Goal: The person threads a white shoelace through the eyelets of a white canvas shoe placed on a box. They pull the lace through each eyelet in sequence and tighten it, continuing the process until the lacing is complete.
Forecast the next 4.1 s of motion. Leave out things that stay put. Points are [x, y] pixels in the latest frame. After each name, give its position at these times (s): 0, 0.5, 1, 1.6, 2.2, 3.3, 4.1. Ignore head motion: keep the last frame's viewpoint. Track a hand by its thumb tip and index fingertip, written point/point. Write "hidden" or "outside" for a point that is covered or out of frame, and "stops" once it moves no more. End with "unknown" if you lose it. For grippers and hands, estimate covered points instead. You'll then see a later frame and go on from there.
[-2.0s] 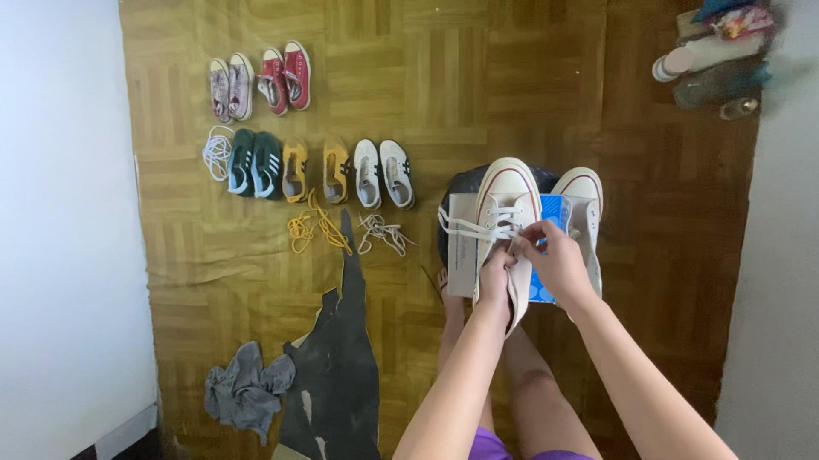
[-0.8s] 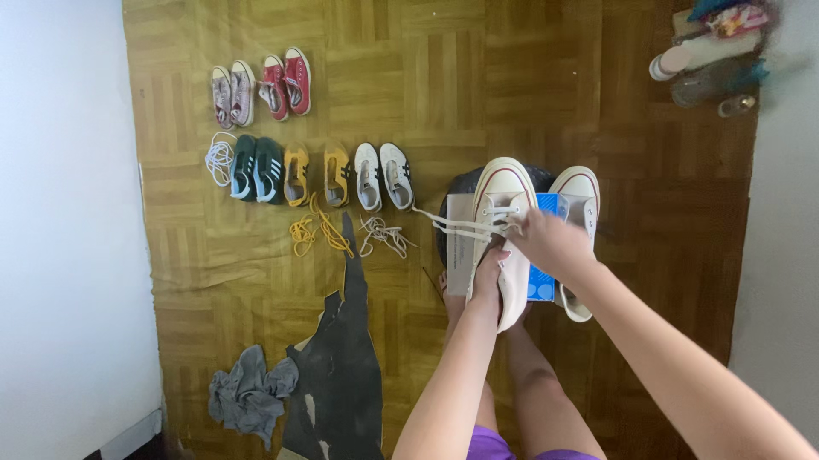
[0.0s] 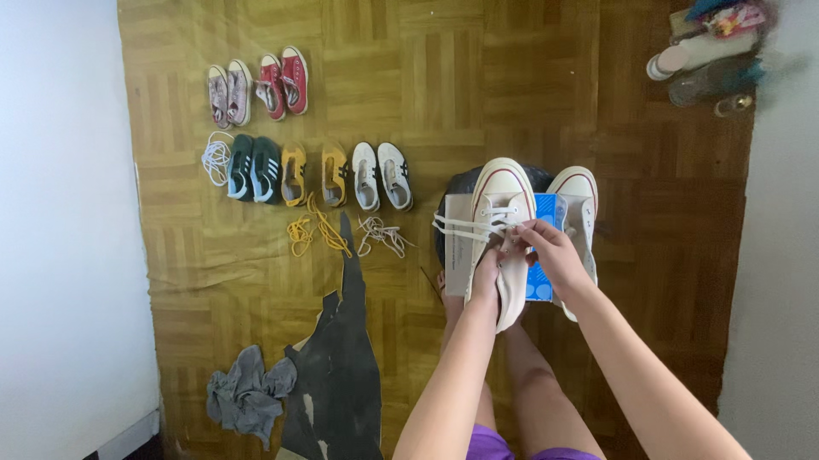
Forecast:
white shoelace: [490, 227] [491, 229] [492, 226] [498, 230] [503, 230] [529, 244] [565, 245]
right hand: [523, 230]/[517, 238] [518, 221]/[509, 232] [529, 224]/[517, 234] [545, 242]/[554, 251] [565, 219]/[545, 233] [640, 254]/[640, 269] [707, 239]/[707, 251]

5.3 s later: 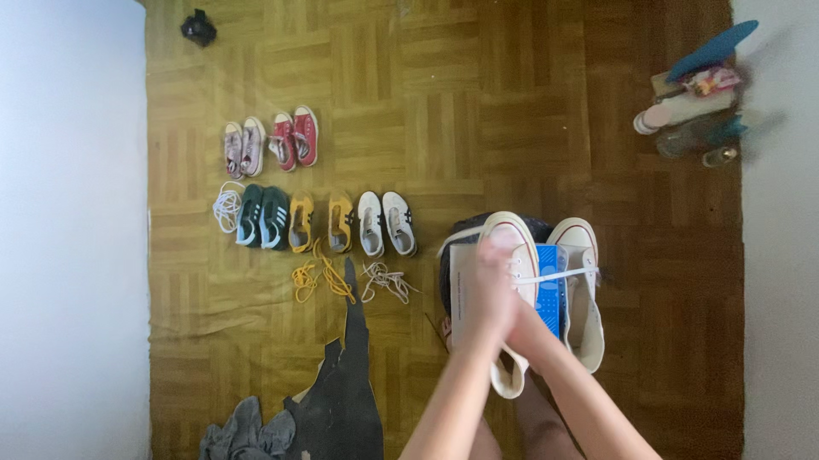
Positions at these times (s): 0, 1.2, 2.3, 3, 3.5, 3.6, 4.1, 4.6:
white shoelace: [525, 277] [515, 279] [516, 269] [512, 268] stops
left hand: [507, 247]/[514, 242] [493, 289]/[487, 289] [496, 273]/[482, 282] [473, 258]/[462, 266] [457, 250]/[453, 259] [479, 268]/[472, 283] [485, 273]/[474, 291] [468, 263]/[466, 287]
right hand: [488, 318]/[494, 293] [491, 324]/[497, 320] [493, 295]/[489, 281] stops

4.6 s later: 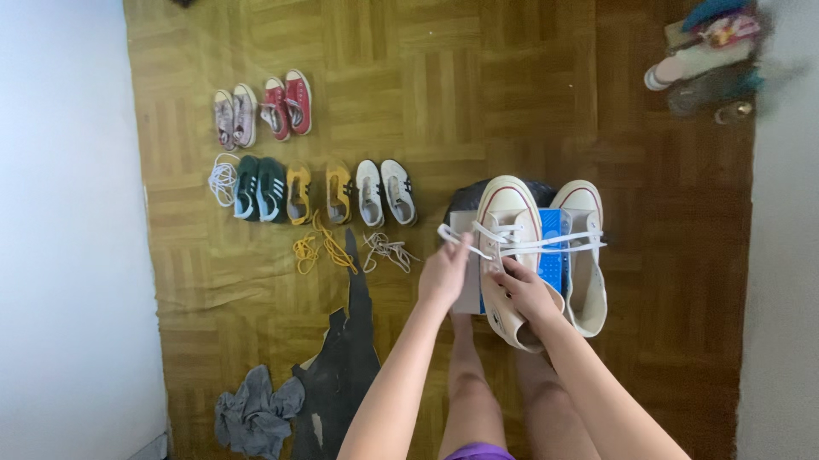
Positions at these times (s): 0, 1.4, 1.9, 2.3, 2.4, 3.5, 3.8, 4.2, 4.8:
white canvas shoe: [512, 261] [511, 260] [510, 259] [511, 259] [511, 259] [504, 262] [500, 262] [501, 243] [504, 257]
white shoelace: [511, 243] [509, 241] [506, 240] [507, 240] [508, 239] [499, 241] [496, 243] [485, 250] [489, 239]
left hand: [467, 239]/[465, 263] [454, 233]/[460, 245] [443, 228]/[445, 237] [463, 239]/[467, 244] [450, 233]/[454, 239] [546, 285]/[511, 267] [529, 268]/[515, 255] [522, 262]/[515, 244] [517, 266]/[520, 241]
right hand: [494, 273]/[488, 260] [494, 272]/[490, 258] [495, 273]/[491, 260] [494, 273]/[486, 263] [494, 273]/[486, 262] [529, 262]/[533, 246] [528, 261]/[533, 262] [442, 320]/[429, 309] [514, 248]/[520, 240]

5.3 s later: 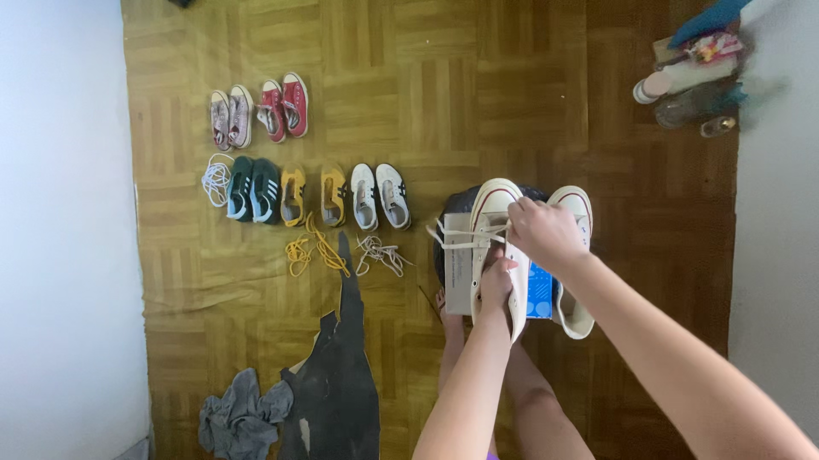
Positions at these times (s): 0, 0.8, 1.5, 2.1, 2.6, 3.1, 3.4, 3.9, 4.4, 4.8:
white shoelace: [484, 235] [490, 241] [489, 239] [485, 238] [488, 243] [493, 245] [495, 240] [498, 241] stops
left hand: [514, 261]/[514, 246] [510, 249]/[508, 238] [515, 244]/[517, 237] [510, 252]/[506, 237] stops
right hand: [512, 224]/[526, 220] [510, 248]/[522, 247] [526, 235]/[514, 240] [507, 231]/[507, 240] [514, 228]/[506, 242] [532, 254]/[543, 264] [546, 231]/[538, 250] [555, 231]/[548, 250] [554, 233]/[539, 251] [580, 250]/[559, 265]

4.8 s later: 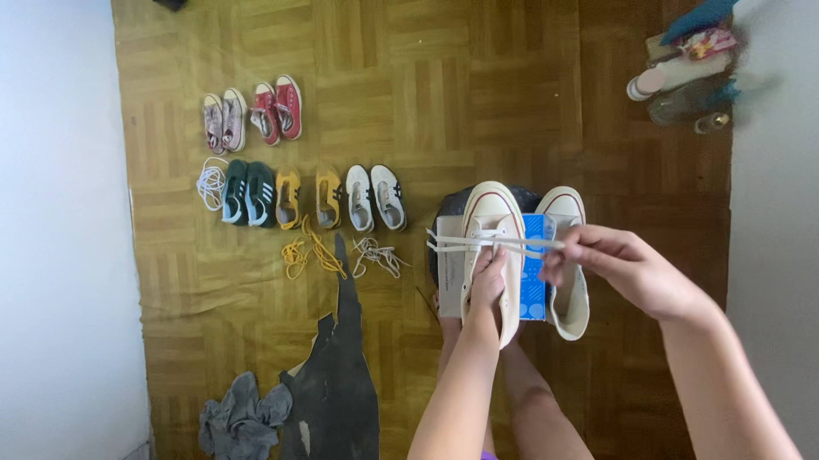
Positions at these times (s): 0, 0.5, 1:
white shoelace: [496, 241] [507, 242] [525, 242]
right hand: [574, 250]/[554, 264] [614, 237]/[588, 252] [639, 250]/[623, 258]

